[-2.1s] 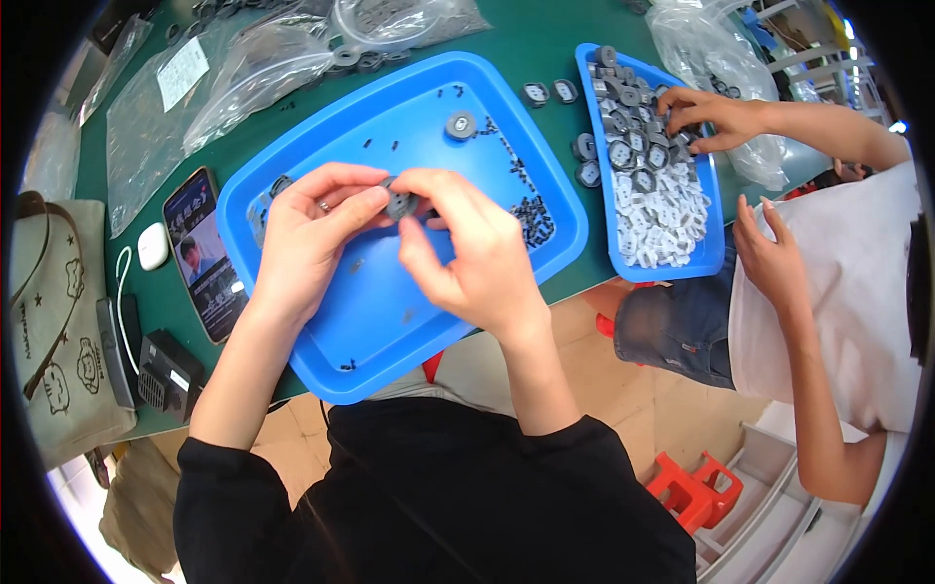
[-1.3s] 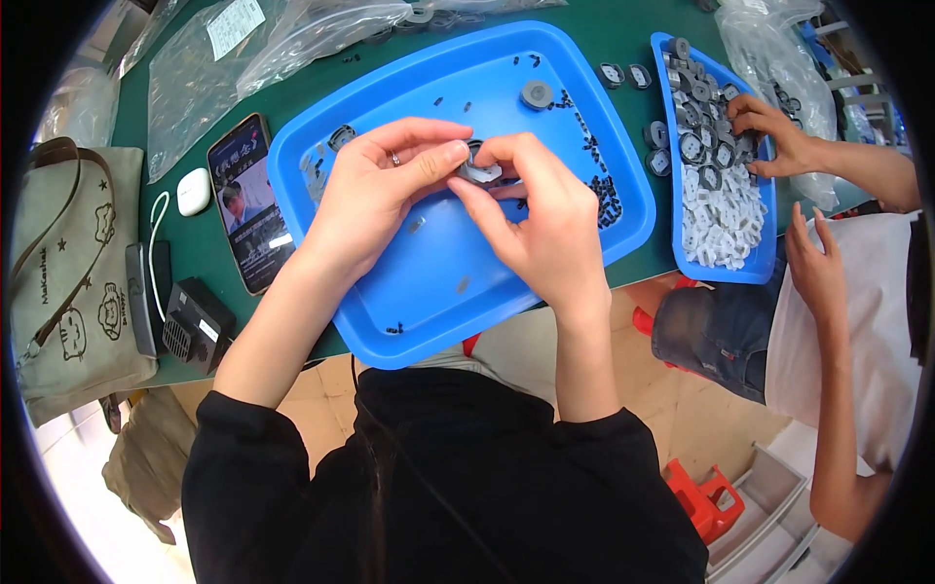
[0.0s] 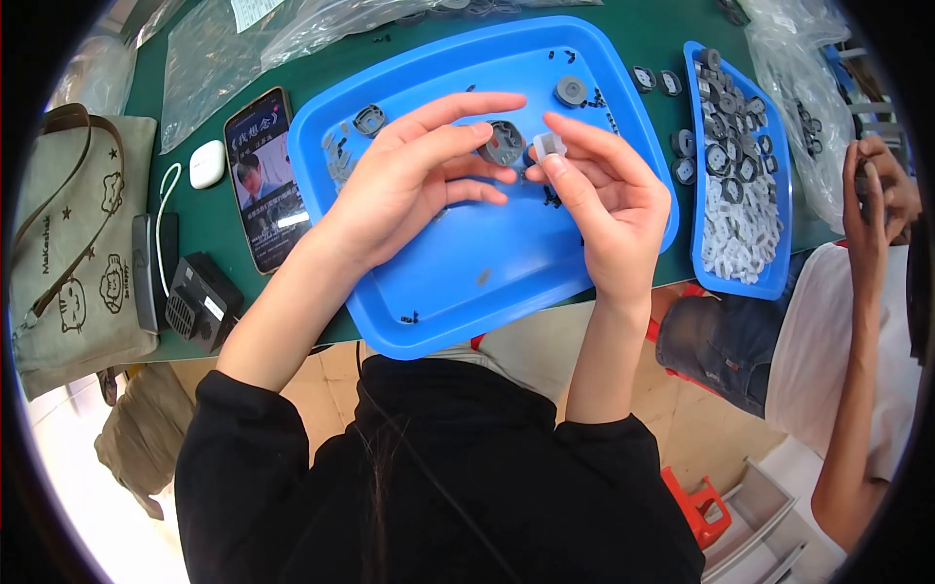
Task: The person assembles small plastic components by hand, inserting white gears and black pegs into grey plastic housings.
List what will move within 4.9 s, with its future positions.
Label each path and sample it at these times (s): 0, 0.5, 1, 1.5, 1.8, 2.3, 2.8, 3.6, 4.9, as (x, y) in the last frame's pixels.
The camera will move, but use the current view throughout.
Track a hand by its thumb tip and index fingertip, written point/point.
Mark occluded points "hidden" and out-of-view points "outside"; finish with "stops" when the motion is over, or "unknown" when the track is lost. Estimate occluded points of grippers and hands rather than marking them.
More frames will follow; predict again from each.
grey round plastic housing: (501, 142) (480, 150) (470, 154) (463, 151) (468, 155) (469, 159) (455, 147) stops
small white plastic gear insert: (548, 146) (523, 146) (515, 160) (512, 156) (520, 161) (523, 170) (502, 142) (506, 143) (514, 151)
left hand: (483, 124)/(517, 109) (508, 153)/(522, 154) (501, 148)/(511, 156) (500, 146)/(507, 156) (512, 156)/(514, 164) (516, 178)/(528, 146) (498, 155)/(500, 125) (500, 154)/(504, 127) (503, 149)/(509, 138)
right hand: (555, 163)/(558, 123) (530, 157)/(544, 144) (533, 168)/(533, 141) (524, 173)/(533, 142) (523, 172)/(534, 146) (539, 162)/(544, 141) (548, 166)/(555, 136) (562, 147)/(556, 133) (522, 170)/(525, 157)

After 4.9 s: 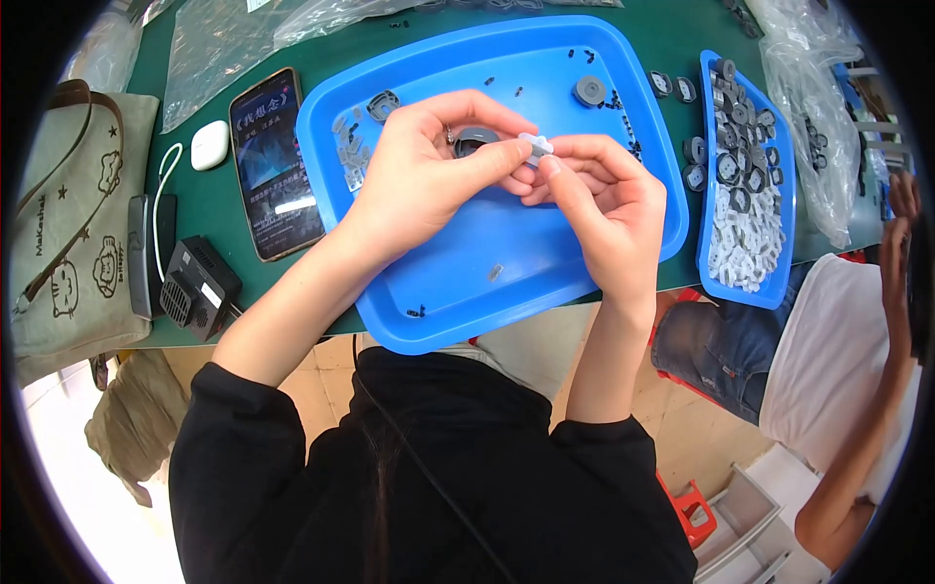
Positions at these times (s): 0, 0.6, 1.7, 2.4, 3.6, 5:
grey round plastic housing: (475, 143) (466, 144) (488, 147) (502, 147) (518, 139) (534, 144)
small white plastic gear insert: (536, 147) (534, 155) (556, 143) (581, 153) (546, 145) (572, 139)
left hand: (526, 144)/(531, 133) (520, 150)/(514, 150) (496, 155)/(528, 113) (514, 175)/(535, 123) (515, 160)/(534, 116) (517, 142)/(542, 119)
right hand: (543, 166)/(546, 154) (566, 158)/(542, 151) (562, 148)/(563, 142) (588, 153)/(586, 145) (564, 149)/(560, 128) (580, 151)/(577, 120)

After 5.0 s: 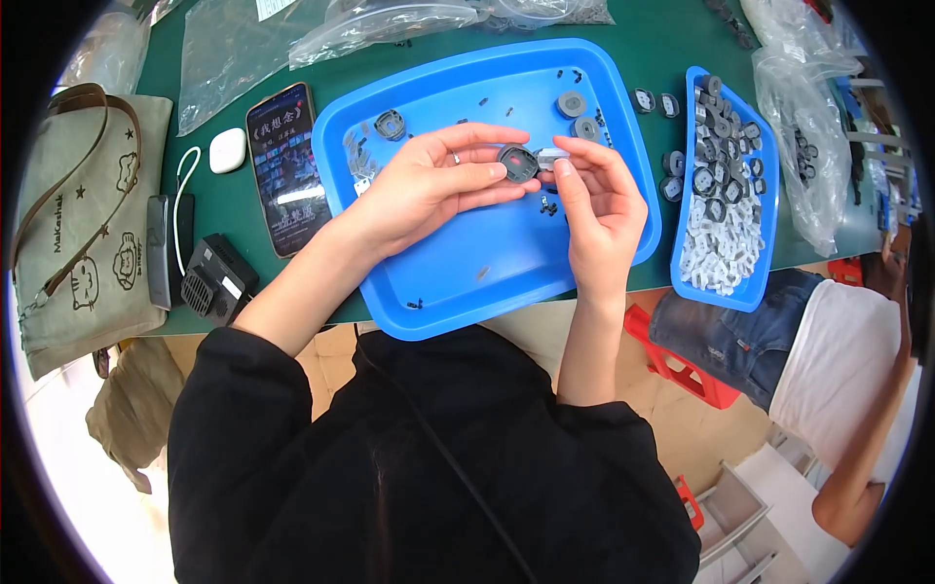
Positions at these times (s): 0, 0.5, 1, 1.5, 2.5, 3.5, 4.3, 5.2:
grey round plastic housing: (517, 164) (513, 155) (515, 159) (515, 156) (517, 178) (513, 170) (520, 176) (516, 192)
small white plastic gear insert: (551, 158) (548, 159) (549, 166) (543, 162) (519, 177) (512, 172) (521, 176) hidden
left hand: (501, 163)/(525, 139) (497, 161)/(513, 133) (501, 167)/(519, 138) (498, 157)/(519, 129) (500, 157)/(528, 152) (496, 167)/(512, 151) (505, 172)/(515, 157) (503, 189)/(511, 166)
right hand: (557, 169)/(557, 141) (544, 178)/(553, 139) (559, 169)/(550, 149) (547, 173)/(545, 147) (527, 190)/(535, 161) (519, 189)/(537, 145) (518, 188)/(528, 168) (518, 204)/(521, 183)

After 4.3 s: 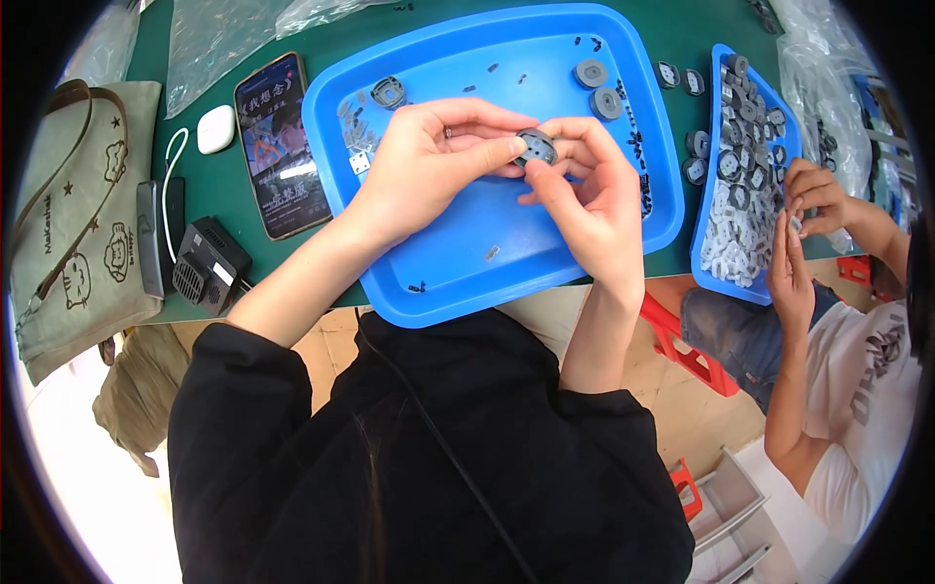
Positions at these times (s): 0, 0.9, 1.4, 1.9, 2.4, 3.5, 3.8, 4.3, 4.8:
grey round plastic housing: (535, 149) (530, 167) (515, 158) (512, 168) (510, 150) (501, 175) (508, 174) (501, 164) (507, 162)
small white plastic gear insert: (536, 149) hidden hidden hidden hidden (497, 180) hidden hidden hidden
left hand: (518, 144)/(529, 128) (516, 163)/(524, 138) (492, 152)/(506, 126) (502, 165)/(504, 164) (498, 158)/(503, 146) (483, 185)/(477, 183) (490, 181)/(487, 177) (488, 180)/(481, 178) (499, 172)/(486, 177)
right hand: (532, 163)/(543, 141) (533, 180)/(535, 157) (521, 175)/(535, 151) (516, 185)/(530, 145) (521, 172)/(533, 156) (516, 195)/(525, 183) (521, 191)/(531, 177) (517, 188)/(527, 177) (518, 183)/(529, 176)

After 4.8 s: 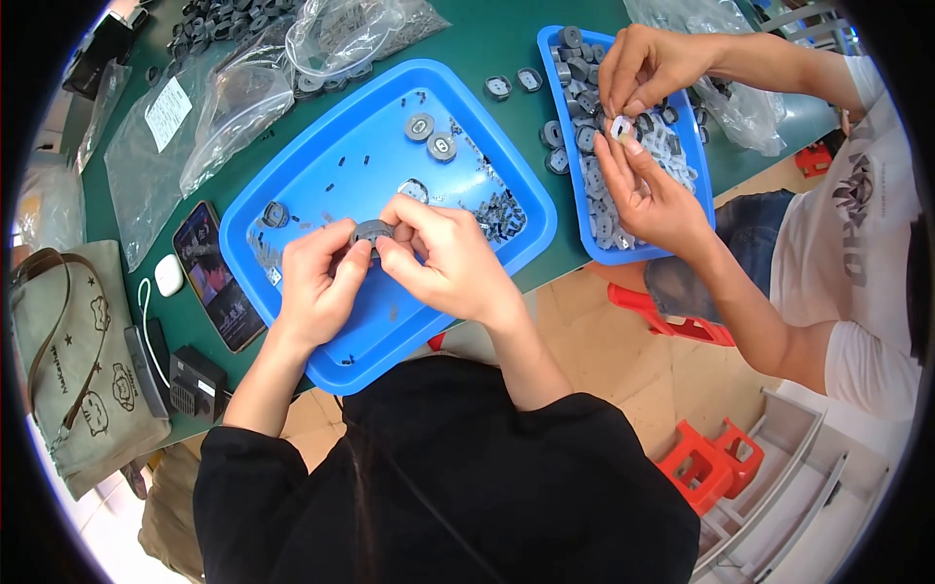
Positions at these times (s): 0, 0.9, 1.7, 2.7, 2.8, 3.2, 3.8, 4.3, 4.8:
grey round plastic housing: (373, 235) (384, 250) (391, 244) (374, 219) (377, 216) (381, 220) (393, 226) (376, 217) (365, 227)
left hand: (368, 246)/(363, 253) (373, 259)/(369, 268) (364, 242)/(379, 274) (349, 217)/(373, 211) (346, 215)/(376, 210) (350, 213)/(382, 218) (376, 242)/(386, 211) (378, 242)/(378, 190) (361, 226)/(365, 202)
right hand: (386, 249)/(395, 239) (389, 256)/(406, 256) (401, 241)/(405, 247) (379, 246)/(388, 218) (383, 243)/(392, 213) (389, 244)/(390, 197) (404, 220)/(404, 194) (399, 230)/(390, 203) (383, 246)/(373, 205)

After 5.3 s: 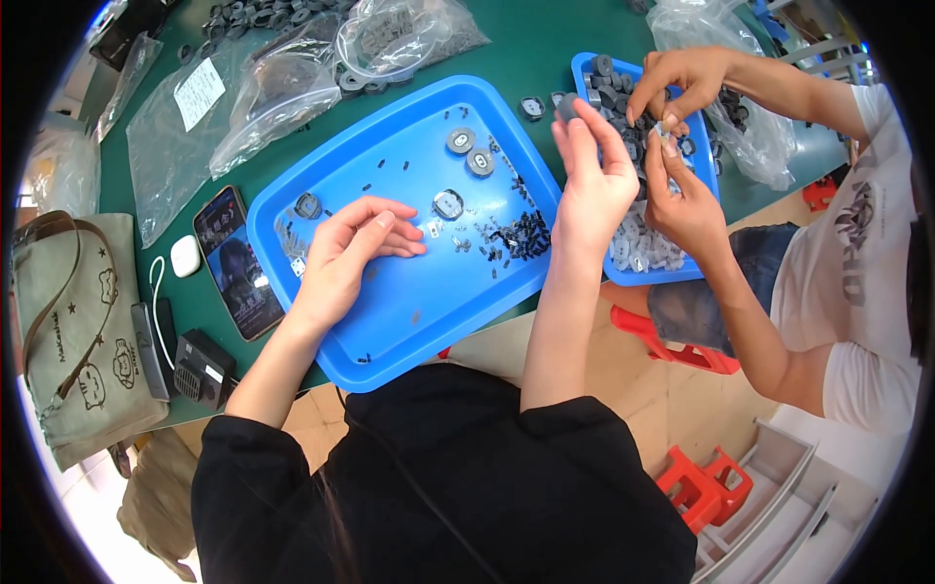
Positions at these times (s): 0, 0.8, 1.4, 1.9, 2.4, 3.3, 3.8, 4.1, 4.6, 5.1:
grey round plastic housing: (568, 108) (603, 136) hidden hidden hidden hidden hidden hidden hidden hidden
grey round housing with white insert: (449, 204) (449, 204) (449, 204) (441, 210) (434, 215) (408, 226) (416, 215) (411, 216) (416, 223) (420, 221)
left hand: (384, 213)/(412, 215) (384, 214)/(412, 220) (398, 232)/(406, 224) (394, 229)/(401, 219) (403, 233)/(405, 203) (398, 231)/(400, 203) (393, 225)/(403, 193) (389, 221)/(402, 194) (390, 217)/(412, 198) (406, 242)/(408, 199)
right hand: (566, 121)/(567, 103) (537, 143)/(602, 127) (449, 209)/(452, 173) (435, 230)/(433, 198) (426, 232)/(431, 195) (420, 245)/(420, 207) (422, 239)/(428, 198) (422, 240)/(427, 200) (424, 245)/(432, 203) (441, 228)/(436, 203)

